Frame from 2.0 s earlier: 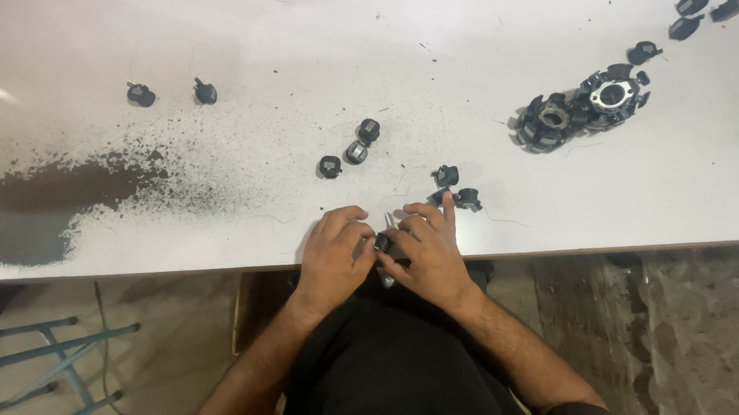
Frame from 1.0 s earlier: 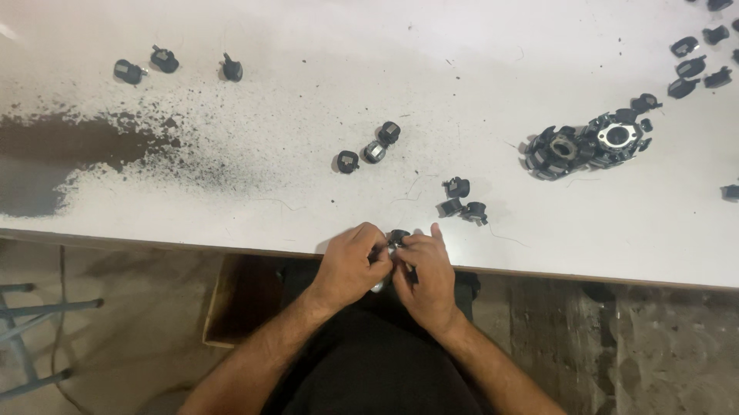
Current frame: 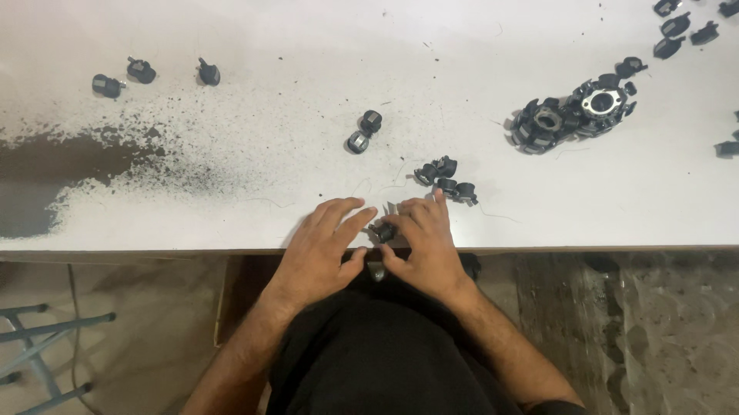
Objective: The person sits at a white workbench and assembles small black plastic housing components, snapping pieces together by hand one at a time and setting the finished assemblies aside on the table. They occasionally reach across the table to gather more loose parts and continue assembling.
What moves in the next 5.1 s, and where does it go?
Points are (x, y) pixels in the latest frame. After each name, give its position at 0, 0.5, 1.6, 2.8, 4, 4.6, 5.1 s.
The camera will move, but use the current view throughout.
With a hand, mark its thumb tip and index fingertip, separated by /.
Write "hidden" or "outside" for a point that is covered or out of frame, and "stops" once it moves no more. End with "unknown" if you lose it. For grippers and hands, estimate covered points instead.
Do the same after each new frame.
small blade with taped handle: (394, 210) (395, 208) (393, 249) (387, 258) (395, 212) (393, 218) (386, 257)
left hand: (364, 250)/(368, 207) (368, 250)/(363, 249) (367, 240)/(371, 230) (364, 246)/(362, 241) (356, 241)/(354, 228) (355, 238)/(355, 233) (367, 247)/(360, 244)
right hand: (384, 249)/(387, 218) (389, 248)/(386, 220) (390, 252)/(393, 244) (381, 258)/(382, 249) (378, 244)/(387, 224) (379, 252)/(385, 232) (386, 262)/(390, 251)

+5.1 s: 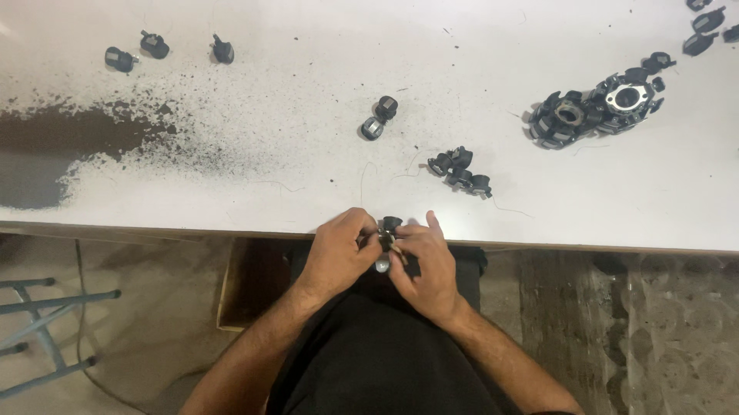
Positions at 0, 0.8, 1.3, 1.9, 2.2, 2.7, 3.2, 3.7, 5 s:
small black plastic housing: (390, 226) (395, 223) (440, 178) stops
small black plastic housing: (372, 128) (372, 128) (374, 149) (381, 224) (385, 223) (385, 225) (386, 224) stops
small blade with taped handle: (395, 247) (402, 241) (421, 213) (397, 194) (402, 200) (408, 202) (402, 247) (399, 245) (408, 228)
left hand: (376, 236)/(369, 233) (381, 234)/(376, 229) (381, 161)/(372, 144) (365, 223)/(373, 216) (362, 219)/(357, 207) (378, 242)/(371, 234) (379, 242)/(376, 232) (382, 240)/(381, 235) (370, 233)/(365, 213)
right hand: (395, 251)/(399, 241) (404, 243)/(404, 235) (424, 232)/(415, 222) (391, 234)/(389, 206) (387, 239)/(396, 213) (391, 241)/(400, 218) (395, 249)/(398, 238) (394, 248)/(397, 239) (407, 239)/(401, 233)

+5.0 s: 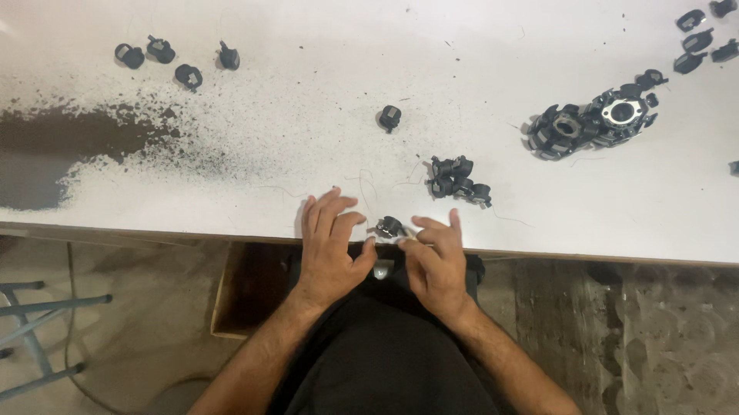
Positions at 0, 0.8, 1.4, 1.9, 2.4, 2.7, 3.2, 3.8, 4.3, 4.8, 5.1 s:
small black plastic housing: (389, 227) (388, 231) (385, 235) (383, 239) (388, 237) (387, 240) (389, 238) (393, 236) (391, 236) (436, 174) (436, 174)
small black plastic housing: (390, 116) (390, 116) (390, 116) (390, 116) (390, 116) (390, 116) (390, 116) (390, 116) (390, 116) (390, 118) (380, 150)
small blade with taped handle: (408, 235) (405, 213) (399, 217) (393, 220) (399, 219) (395, 220) (401, 218) (399, 262) (401, 259) (401, 218) (415, 196)
left hand: (370, 240)/(365, 220) (371, 236)/(370, 231) (366, 233)/(365, 228) (364, 222)/(363, 219) (365, 246)/(363, 246) (370, 236)/(370, 230) (365, 236)/(363, 233) (376, 242)/(373, 244) (375, 244)/(374, 246) (395, 140)/(386, 104) (388, 152)/(388, 150)
right hand: (406, 247)/(401, 241) (388, 246)/(395, 224) (384, 250)/(391, 229) (382, 255)/(387, 234) (386, 252)/(396, 233) (383, 256)/(390, 237) (387, 254)/(393, 233) (393, 262)/(398, 252) (395, 260)/(397, 252) (411, 230)/(410, 222) (410, 218)/(412, 200)

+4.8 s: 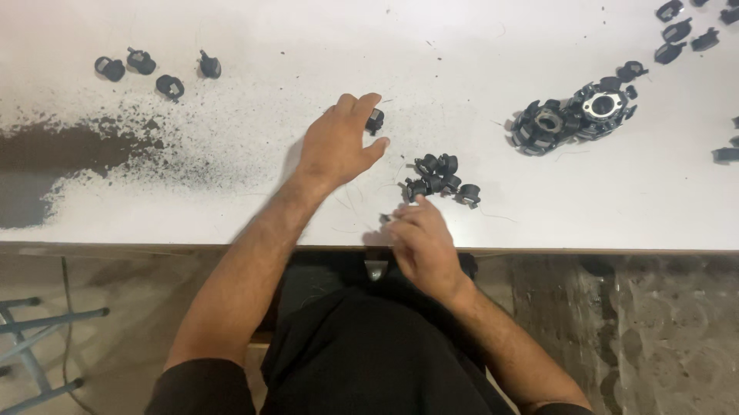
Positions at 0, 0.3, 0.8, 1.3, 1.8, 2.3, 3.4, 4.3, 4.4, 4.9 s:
small black plastic housing: (374, 120) (366, 152) (382, 234) (375, 228) stops
small blade with taped handle: (389, 219) (402, 197) (393, 213) (404, 221) (391, 255) (390, 254) (388, 249) (393, 215) stops
left hand: (380, 141)/(369, 106) (374, 154)/(375, 152) (361, 248)/(376, 224) (365, 245)/(361, 233) (364, 248)/(361, 239) (366, 243)/(364, 234) (366, 244)/(366, 236) (356, 218)/(357, 215) (353, 221)/(352, 216) (351, 224)/(350, 216)
right hand: (400, 231)/(398, 223) (399, 219)/(400, 201) (378, 245)/(390, 225) (391, 244)/(394, 231) (383, 255)/(386, 244) (384, 253)/(386, 243) (383, 254)/(382, 249) (376, 245)/(385, 225) (374, 246)/(383, 225) (375, 250)/(382, 230)

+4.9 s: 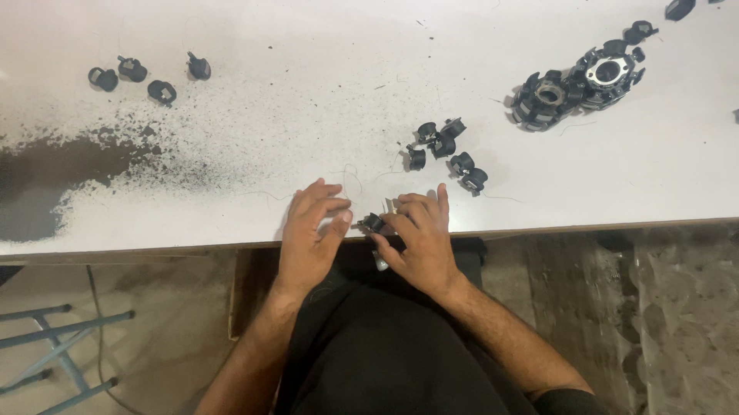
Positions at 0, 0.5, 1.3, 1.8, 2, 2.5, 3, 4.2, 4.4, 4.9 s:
small black plastic housing: (373, 222) (372, 223) (375, 223) (380, 224) (402, 208) hidden hidden hidden hidden hidden
small black plastic housing: (473, 180) (473, 180) (473, 180) (473, 180) (473, 180) (480, 156) (509, 16) hidden hidden hidden
small black plastic housing: (103, 78) (103, 78) (103, 78) (103, 78) (103, 78) (103, 78) (103, 78) (233, 82) (328, 130) (348, 150)
small black plastic housing: (162, 92) (162, 92) (162, 92) (162, 92) (162, 92) (162, 92) (162, 92) hidden hidden (332, 168)
small blade with taped handle: (390, 206) (391, 207) (397, 214) (390, 241) (417, 231) (547, 150) (539, 190) (416, 219) (454, 200) (448, 192)
left hand: (351, 216)/(350, 208) (355, 232)/(352, 227) (360, 234)/(356, 234) (368, 235)/(364, 235) (391, 235)/(386, 222) (479, 174)/(472, 144) (533, 24)/outside (301, 97)/(294, 76) (378, 162)/(370, 131) (338, 191)/(322, 156)
right hand: (378, 241)/(383, 220) (377, 240)/(383, 219) (387, 240)/(387, 226) (388, 248)/(385, 240) (417, 229)/(421, 218) (537, 162)/(532, 158) (533, 193)/(538, 193) (416, 224)/(412, 224) (456, 208)/(451, 207) (454, 206)/(456, 198)

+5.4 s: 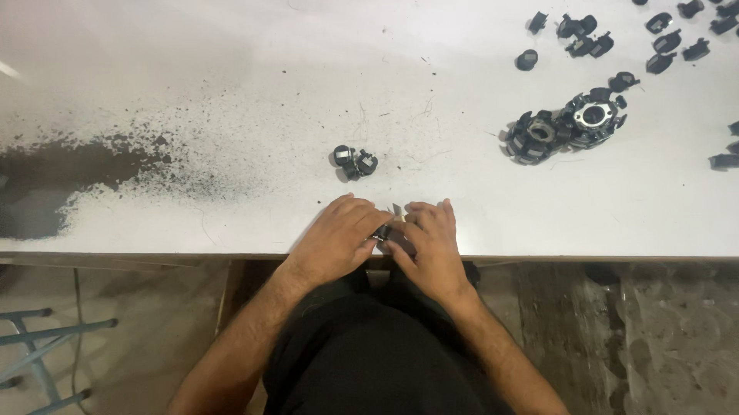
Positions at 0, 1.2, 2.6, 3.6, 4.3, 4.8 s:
small black plastic housing: (383, 234) (385, 241) (387, 247) (382, 240) (380, 248) (387, 251)
small blade with taped handle: (401, 213) (395, 264) (394, 265) (394, 220) (396, 228) (398, 272)
left hand: (373, 247)/(389, 216) (372, 256)/(371, 246) (375, 258)/(376, 249) (371, 240)/(371, 231) (370, 243)/(369, 238) (375, 259)/(369, 255)
right hand: (390, 248)/(393, 223) (393, 269)/(394, 261) (391, 270)/(393, 267) (381, 256)/(389, 230) (383, 262)/(391, 243) (391, 272)/(398, 262)

